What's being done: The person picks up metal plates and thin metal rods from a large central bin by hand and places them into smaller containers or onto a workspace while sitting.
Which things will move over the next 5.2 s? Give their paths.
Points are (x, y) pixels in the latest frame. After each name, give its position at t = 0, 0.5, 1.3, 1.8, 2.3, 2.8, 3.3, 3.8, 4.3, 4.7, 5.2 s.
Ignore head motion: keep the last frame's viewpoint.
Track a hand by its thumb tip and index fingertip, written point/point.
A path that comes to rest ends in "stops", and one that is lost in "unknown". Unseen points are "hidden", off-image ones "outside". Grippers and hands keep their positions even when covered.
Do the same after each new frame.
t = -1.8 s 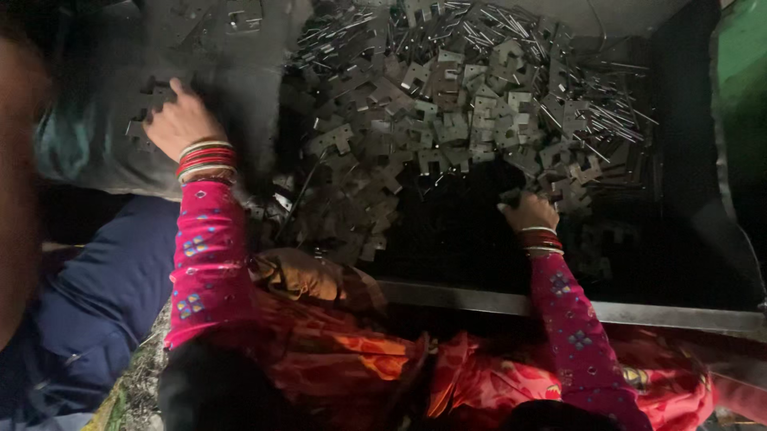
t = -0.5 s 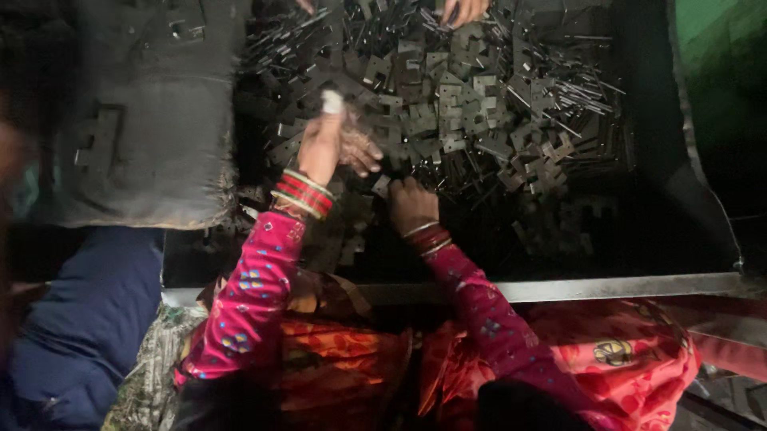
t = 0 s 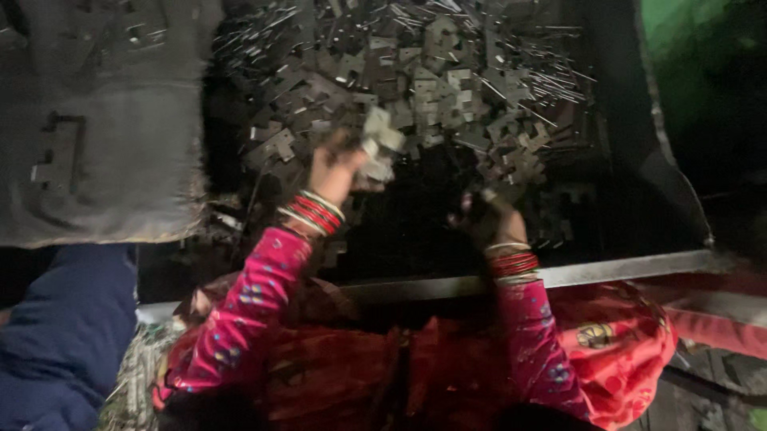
notched metal hinge plate: (379, 146) (348, 138) (91, 144) stops
notched metal hinge plate: hidden hidden hidden (350, 152) (319, 90) (432, 216) (224, 92) (130, 137) stops
notched metal hinge plate: hidden hidden (475, 206) (418, 179) (421, 167) (437, 220) hidden hidden hidden hidden hidden
notched metal hinge plate: hidden hidden hidden hidden hidden hidden hidden (492, 202) (514, 199) (400, 217) (438, 204)
left hand: (364, 151)/(354, 133) (342, 166)/(331, 151) (346, 193)/(333, 194) (344, 157)/(330, 146) (297, 124)/(301, 87) (442, 233)/(425, 197) (233, 127)/(219, 116) (198, 125)/(169, 112) (345, 198)/(343, 194) (351, 171)/(343, 158) (347, 158)/(340, 127)
right hand: (488, 192)/(479, 190) (458, 193)/(478, 188) (489, 201)/(480, 198) (404, 183)/(413, 173) (405, 176)/(411, 164) (455, 194)/(434, 195) (483, 223)/(491, 208) (480, 213)/(482, 198) (544, 180)/(527, 180) (399, 229)/(406, 213) (421, 207)/(424, 199)

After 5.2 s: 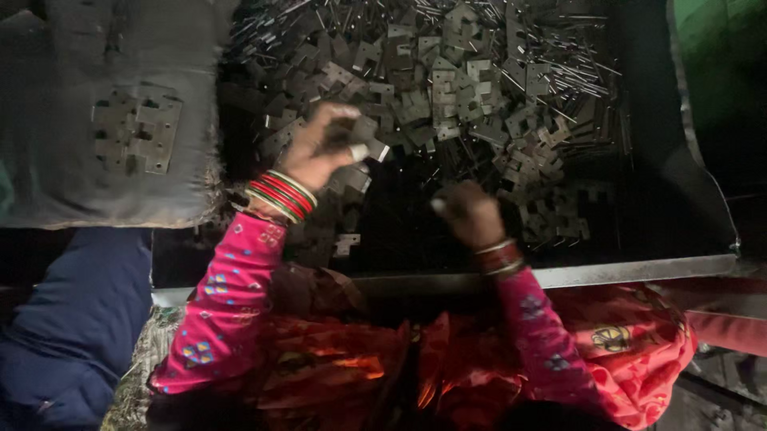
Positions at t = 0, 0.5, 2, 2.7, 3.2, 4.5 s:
notched metal hinge plate: (360, 153) (432, 207) (151, 105) hidden hidden hidden
notched metal hinge plate: hidden hidden (313, 184) (339, 134) (428, 212) (146, 134)
notched metal hinge plate: hidden hidden (524, 207) (525, 176) (434, 223) hidden
left hand: (361, 153)/(355, 122) (441, 220)/(428, 190) (353, 189)/(354, 173) (320, 128)/(346, 109) (426, 222)/(423, 199) (361, 207)/(360, 203)
right hand: (435, 204)/(439, 196) (457, 202)/(439, 200) (554, 177)/(534, 178) (501, 176)/(505, 172) (448, 204)/(433, 198) (515, 161)/(535, 152)

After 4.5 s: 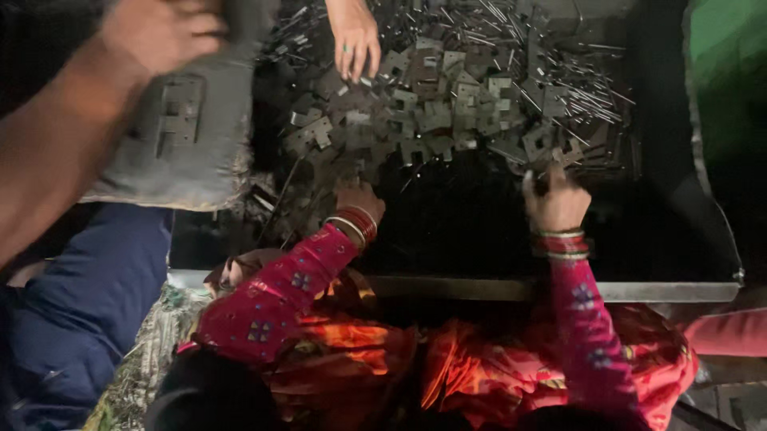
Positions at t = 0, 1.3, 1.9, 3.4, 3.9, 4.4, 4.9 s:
notched metal hinge plate: hidden (400, 157) (443, 180) (170, 114) stops
notched metal hinge plate: (542, 180) (454, 220) (491, 223) hidden hidden hidden hidden
notched metal hinge plate: hidden hidden hidden (95, 93) (117, 125) stops
notched metal hinge plate: hidden hidden hidden (446, 225) (419, 238) (405, 238) (482, 224)
notched metal hinge plate: hidden hidden hidden hidden hidden (377, 161) (380, 122)
left hand: (372, 209)/(371, 205) (392, 169)/(394, 150) (449, 201)/(443, 180) (89, 103)/(83, 106) (365, 199)/(358, 201) (376, 168)/(364, 159) (369, 130)/(374, 111)
right hand: (528, 175)/(548, 168) (463, 229)/(466, 223) (511, 207)/(488, 203) (448, 221)/(432, 215) (415, 262)/(432, 253) (408, 248)/(416, 242) (490, 201)/(475, 189)

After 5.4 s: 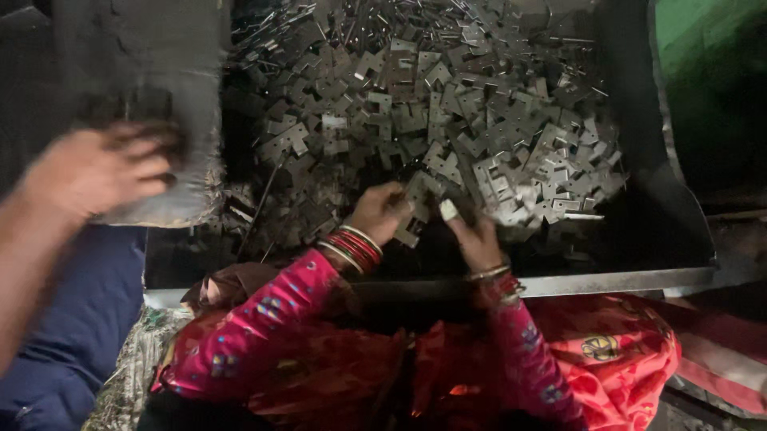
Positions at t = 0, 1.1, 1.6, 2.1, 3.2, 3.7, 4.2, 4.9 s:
notched metal hinge plate: (417, 206) (119, 127) hidden hidden hidden hidden hidden hidden
notched metal hinge plate: hidden hidden hidden (348, 125) (165, 93) (132, 122) stops
notched metal hinge plate: hidden hidden (499, 215) (414, 211) hidden hidden hidden hidden
notched metal hinge plate: hidden hidden hidden hidden hidden (491, 197) (478, 222) (424, 215)
left hand: (411, 204)/(412, 195) (308, 147)/(305, 152) (337, 195)/(329, 191) (322, 128)/(314, 100) (186, 113)/(180, 123) (324, 160)/(316, 162) (337, 186)/(336, 191) (369, 205)/(352, 191)
right hand: (450, 215)/(450, 198) (443, 210)/(461, 183) (528, 193)/(495, 192) (403, 220)/(415, 217) (487, 200)/(481, 185) (477, 210)/(479, 194) (494, 194)/(480, 191) (425, 226)/(434, 212)

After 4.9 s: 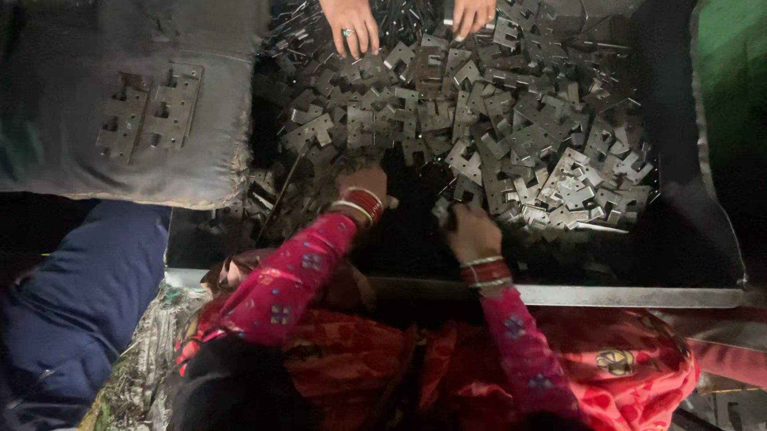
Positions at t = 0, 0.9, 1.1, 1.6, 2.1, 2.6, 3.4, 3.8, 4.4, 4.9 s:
notched metal hinge plate: (445, 213) (482, 207) (449, 216) hidden hidden hidden hidden hidden hidden hidden
notched metal hinge plate: hidden (442, 164) (439, 207) (170, 84) hidden hidden hidden hidden hidden hidden
notched metal hinge plate: hidden hidden hidden (523, 192) (544, 208) (445, 211) (456, 220) hidden hidden hidden
notched metal hinge plate: hidden hidden hidden hidden hidden (395, 166) (451, 216) (219, 70) (155, 118) (155, 118)
notched metal hinge plate: hidden hidden hidden hidden hidden hidden hidden hidden (512, 210) (448, 209)
left hand: (391, 200)/(375, 185) (431, 190)/(441, 158) (443, 214)/(438, 184) (167, 88)/(162, 96) (365, 171)/(362, 171) (406, 161)/(396, 138) (452, 226)/(444, 205) (218, 100)/(209, 113) (377, 192)/(374, 184) (377, 191)/(375, 194)
right hand: (446, 224)/(455, 210) (509, 201)/(493, 193) (465, 200)/(453, 193) (516, 187)/(540, 174) (596, 207)/(557, 185) (450, 219)/(454, 208) (469, 205)/(456, 207) (499, 230)/(522, 211) (518, 228)/(521, 206) (451, 218)/(455, 207)

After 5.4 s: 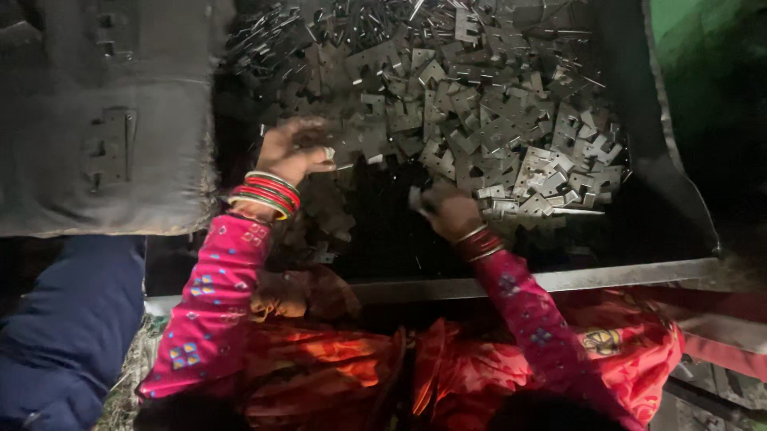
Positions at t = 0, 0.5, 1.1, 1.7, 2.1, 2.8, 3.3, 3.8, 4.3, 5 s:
notched metal hinge plate: (431, 196) (433, 215) hidden hidden hidden hidden hidden hidden hidden hidden
notched metal hinge plate: (350, 144) (414, 205) (117, 89) (102, 139) hidden hidden hidden hidden hidden hidden
notched metal hinge plate: hidden hidden hidden hidden (508, 220) (517, 188) (420, 225) hidden hidden hidden
notched metal hinge plate: hidden hidden hidden hidden hidden (366, 136) (409, 215) (102, 119) (105, 138) hidden
notched metal hinge plate: hidden hidden hidden hidden hidden hidden hidden hidden (479, 224) (408, 213)
left hand: (328, 154)/(326, 125) (414, 213)/(405, 186) (119, 106)/(109, 109) (291, 144)/(286, 143) (342, 190)/(341, 186) (361, 142)/(363, 126) (412, 227)/(404, 198) (106, 127)/(96, 131) (351, 205)/(349, 209) (360, 161)/(356, 149)
right hand: (428, 204)/(428, 199) (448, 191)/(433, 195) (474, 208)/(468, 177) (466, 195)/(466, 181) (524, 202)/(514, 191) (494, 194)/(492, 184) (429, 211)/(420, 203) (501, 219)/(527, 198) (466, 229)/(476, 218) (403, 220)/(418, 213)

